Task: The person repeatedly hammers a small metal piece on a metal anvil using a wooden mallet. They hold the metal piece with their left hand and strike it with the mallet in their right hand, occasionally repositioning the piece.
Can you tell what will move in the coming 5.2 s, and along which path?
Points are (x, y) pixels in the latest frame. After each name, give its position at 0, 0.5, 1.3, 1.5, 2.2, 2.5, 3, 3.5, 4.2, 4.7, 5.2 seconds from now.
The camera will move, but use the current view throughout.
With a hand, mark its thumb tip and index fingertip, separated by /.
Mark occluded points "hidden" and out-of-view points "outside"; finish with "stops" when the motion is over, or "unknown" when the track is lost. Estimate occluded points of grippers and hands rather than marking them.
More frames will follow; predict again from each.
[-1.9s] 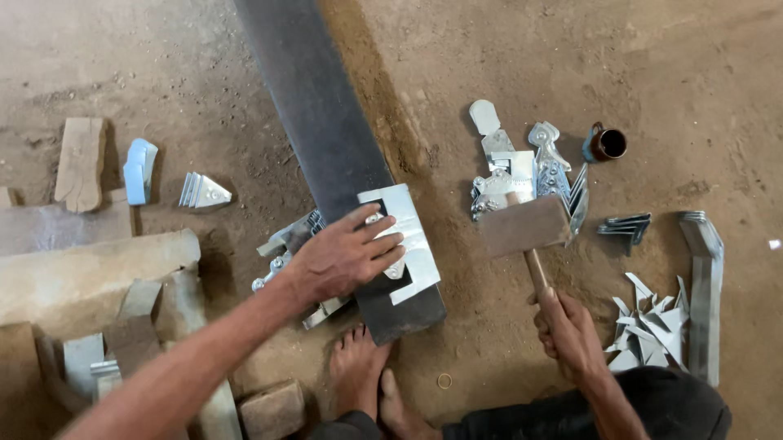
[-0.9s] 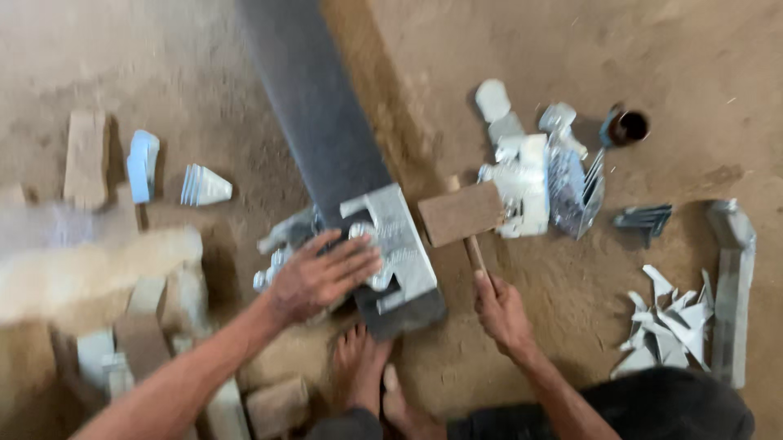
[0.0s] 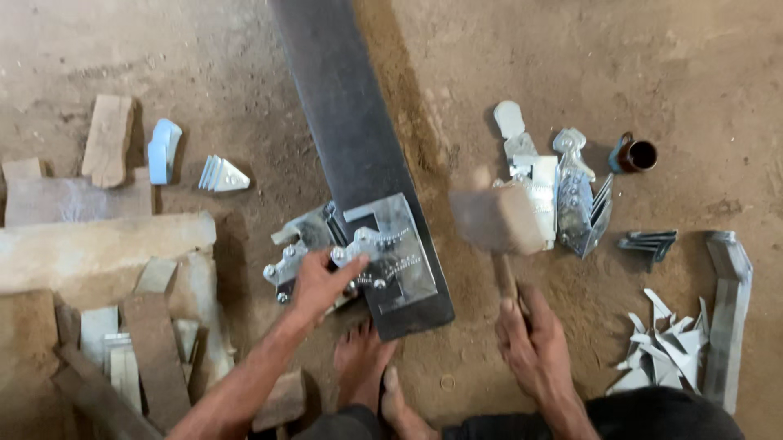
wooden mallet: (498, 227) (475, 221) (477, 229) (444, 207) (457, 279) (507, 341) (501, 326) (513, 317) (477, 262) (469, 263) (453, 233)
embossed metal latch plate: (389, 253) (398, 250) (396, 255) (396, 255) (390, 251) (394, 256) (524, 201) stops
embossed metal latch plate: (300, 254) (300, 254) (300, 254) (300, 254) (300, 254) (300, 254) (300, 254) (284, 262) (381, 243) (380, 260) (377, 274)
left hand: (361, 259)/(357, 266) (374, 251)/(368, 255) (374, 258)/(367, 264) (374, 258)/(370, 264) (372, 253)/(363, 262) (385, 252)/(386, 248) (302, 287)/(264, 266) (265, 275)/(241, 257) (385, 245)/(384, 243) (388, 253)/(390, 255) (382, 267)/(386, 271)
right hand: (496, 303)/(494, 292) (492, 300)/(476, 298) (483, 305)/(482, 289) (474, 286)/(475, 277) (488, 351)/(494, 333) (524, 407)/(532, 409) (516, 392)/(524, 394) (481, 346)/(495, 345) (489, 332)/(498, 330) (482, 327)/(491, 331) (474, 298)/(476, 305)

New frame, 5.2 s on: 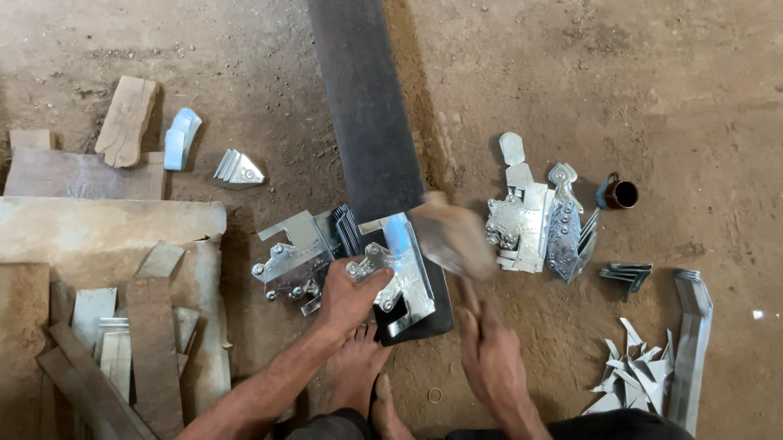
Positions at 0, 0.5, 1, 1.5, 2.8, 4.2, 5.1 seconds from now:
wooden mallet: (455, 247) (467, 288) (475, 323) (451, 267) (510, 268) (478, 226) (480, 206)
embossed metal latch plate: (396, 275) (398, 277) (399, 272) (393, 273) (408, 256) (407, 260) (393, 258)
left hand: (388, 272)/(390, 277) (390, 274)/(397, 275) (390, 273)/(395, 275) (381, 275)/(382, 274) (373, 278)/(401, 264) (376, 281)/(400, 269) (374, 261)/(366, 265)
right hand: (472, 310)/(472, 318) (476, 348)/(485, 346) (481, 372)/(492, 367) (463, 324)/(469, 329) (513, 324)/(492, 329) (482, 281)/(471, 286) (483, 294)/(487, 265)

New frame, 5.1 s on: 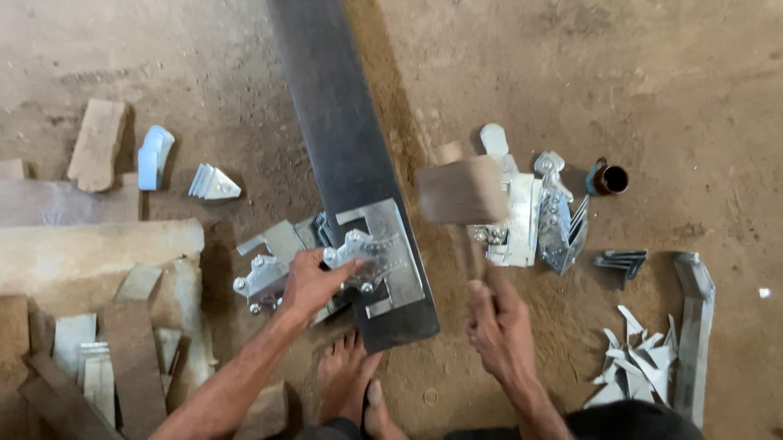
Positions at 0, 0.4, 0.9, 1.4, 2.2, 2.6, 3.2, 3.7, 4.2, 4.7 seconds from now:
wooden mallet: (462, 199) (461, 264) (455, 269) (438, 225) (464, 358) (472, 347) (454, 267) (463, 260) (453, 235) (456, 270)
embossed metal latch plate: (379, 258) (383, 256) (382, 257) (383, 257) (510, 222) stops
embossed metal latch plate: (272, 263) (272, 263) (272, 263) (272, 263) (272, 263) (271, 269) (355, 236) (371, 253) (373, 266) (373, 266)
left hand: (359, 263)/(352, 267) (363, 260)/(350, 269) (363, 262)/(352, 268) (363, 261)/(357, 264) (381, 246)/(369, 213) (269, 292)/(233, 269) (353, 239)/(346, 242) (367, 252)/(372, 248) (363, 266)/(366, 261) (363, 263)/(359, 264)
right hand: (471, 290)/(474, 259) (476, 343)/(472, 327) (469, 341)/(474, 325) (461, 293)/(467, 265) (489, 428)/(498, 414) (489, 413)/(502, 402) (462, 330)/(472, 304) (465, 326)/(469, 328) (459, 298)/(460, 305) (468, 340)/(472, 335)

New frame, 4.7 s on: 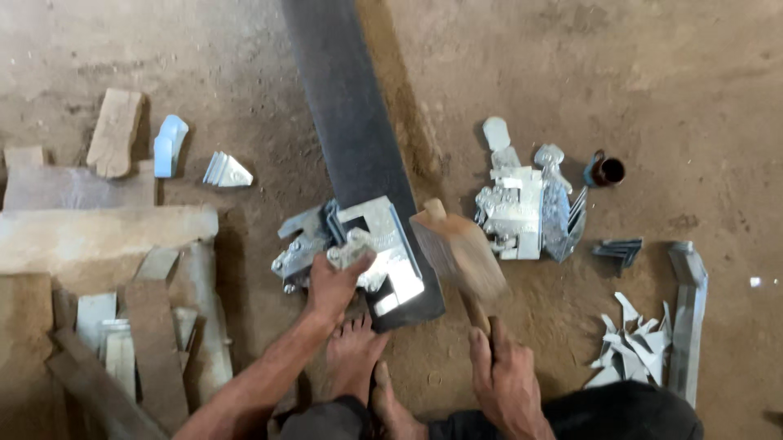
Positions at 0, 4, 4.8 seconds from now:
wooden mallet: (461, 259) hidden (482, 243)
left hand: (370, 253)/(367, 254) (368, 236)/(365, 234) (377, 248)/(384, 251)

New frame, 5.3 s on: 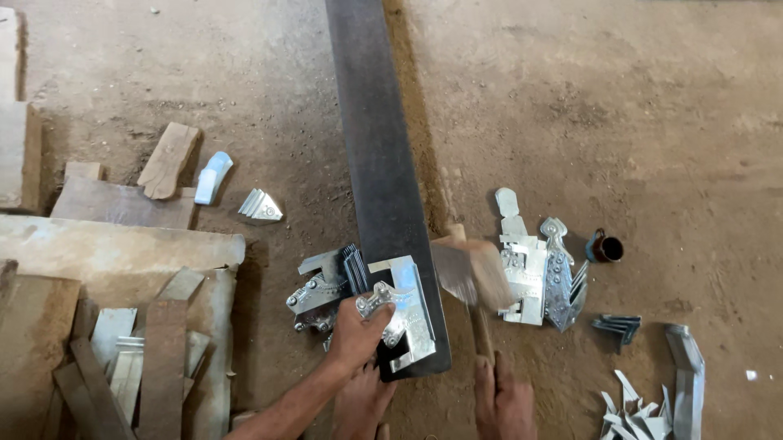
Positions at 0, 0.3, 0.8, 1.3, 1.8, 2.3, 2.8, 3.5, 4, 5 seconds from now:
wooden mallet: (471, 279) (467, 305) (464, 323) (534, 301) (530, 319) (518, 292) (499, 270) (461, 273) (465, 324) (448, 324)
embossed metal latch plate: (400, 313) (393, 315) (385, 317) (396, 297) (393, 301) (396, 299) (413, 304) (389, 296) stops
left hand: (391, 306)/(397, 310) (384, 308)/(390, 310) (376, 312)/(376, 308) (386, 307)/(408, 296) (370, 317)/(393, 305) (371, 314)/(395, 302) (388, 307)/(405, 303) (376, 290)/(363, 303) stops
right hand: (478, 356)/(476, 365) (475, 373)/(480, 365) (474, 390)/(482, 387) (523, 365)/(503, 379) (497, 378)/(479, 395) (490, 350)/(479, 373) (496, 337)/(490, 352) (480, 346)/(469, 369) (483, 401)/(474, 417) (471, 388)/(479, 395)

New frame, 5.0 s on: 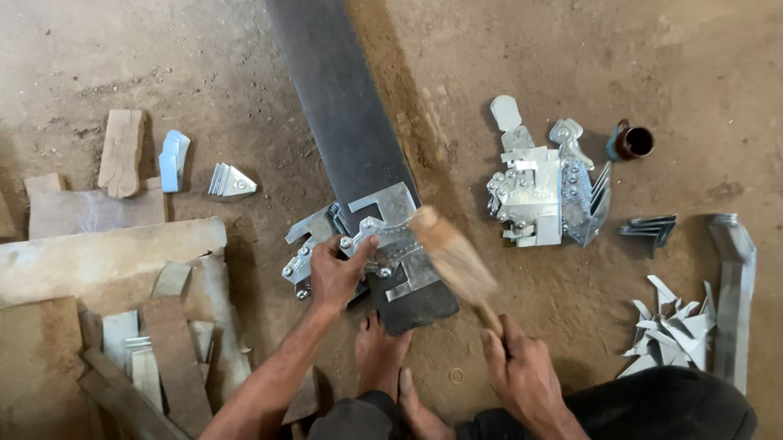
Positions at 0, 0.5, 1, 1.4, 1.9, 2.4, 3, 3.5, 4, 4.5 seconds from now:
wooden mallet: (455, 260) (514, 321) (506, 320) (518, 318) (524, 292) (488, 251) (462, 241) (464, 233) (485, 290) (465, 236)
embossed metal latch plate: (394, 242) (379, 249) (529, 195) stops
embossed metal latch plate: (308, 251) (308, 251) (308, 251) (305, 260) (367, 252) (381, 240) (389, 254) stops
left hand: (372, 241)/(362, 258) (371, 243)/(372, 246) (318, 280)/(276, 264) (284, 279)/(261, 259) (326, 258)/(324, 254) (378, 235)/(380, 235) (382, 250)/(379, 248) (379, 258)/(382, 256) (379, 258)/(383, 258) (379, 254)/(366, 251)
right hand: (487, 322)/(498, 327) (532, 390)/(541, 398) (524, 402)/(543, 421) (525, 373)/(544, 392) (528, 360)/(534, 361) (498, 329)/(508, 318) (481, 307)/(491, 306) (480, 301)/(487, 299) (502, 349)/(511, 345) (484, 305)/(487, 309)

